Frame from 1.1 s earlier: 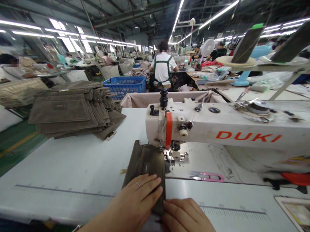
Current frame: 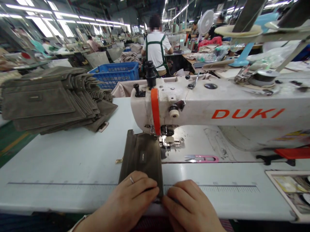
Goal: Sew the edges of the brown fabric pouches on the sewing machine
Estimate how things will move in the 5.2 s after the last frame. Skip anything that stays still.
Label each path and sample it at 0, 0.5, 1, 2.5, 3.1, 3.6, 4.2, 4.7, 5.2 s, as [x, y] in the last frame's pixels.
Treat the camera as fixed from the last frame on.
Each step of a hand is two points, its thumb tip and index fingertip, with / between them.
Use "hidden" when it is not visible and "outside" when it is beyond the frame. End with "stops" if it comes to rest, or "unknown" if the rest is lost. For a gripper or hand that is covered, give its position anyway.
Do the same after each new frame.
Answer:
brown fabric pouch: [142, 163] [143, 162] [141, 153] [137, 123] [125, 152] [129, 161] [129, 161] [130, 151] [129, 139]
left hand: [150, 195]/[161, 194] [155, 197]/[162, 200] [154, 181]/[159, 186] [154, 140]/[157, 141] [152, 149]/[159, 148] [152, 180]/[160, 164] [154, 180]/[160, 170] [152, 170]/[160, 163] [155, 155]/[158, 148]

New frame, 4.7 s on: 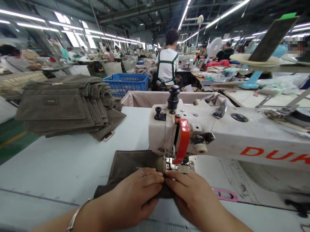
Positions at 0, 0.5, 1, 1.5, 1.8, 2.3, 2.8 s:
brown fabric pouch: [134, 169] [135, 155] [138, 149] [136, 151] [137, 147] stops
left hand: [156, 199]/[166, 191] [161, 178]/[165, 171] [160, 173]/[164, 171] [163, 170]/[167, 171] [163, 163]/[166, 166] [162, 163]/[165, 164] [162, 163]/[165, 163]
right hand: [176, 188]/[163, 182] [177, 182]/[165, 168] [178, 172]/[180, 178] [172, 175]/[167, 176] [173, 169]/[168, 170] [173, 168]/[167, 166] [173, 167]/[168, 167]

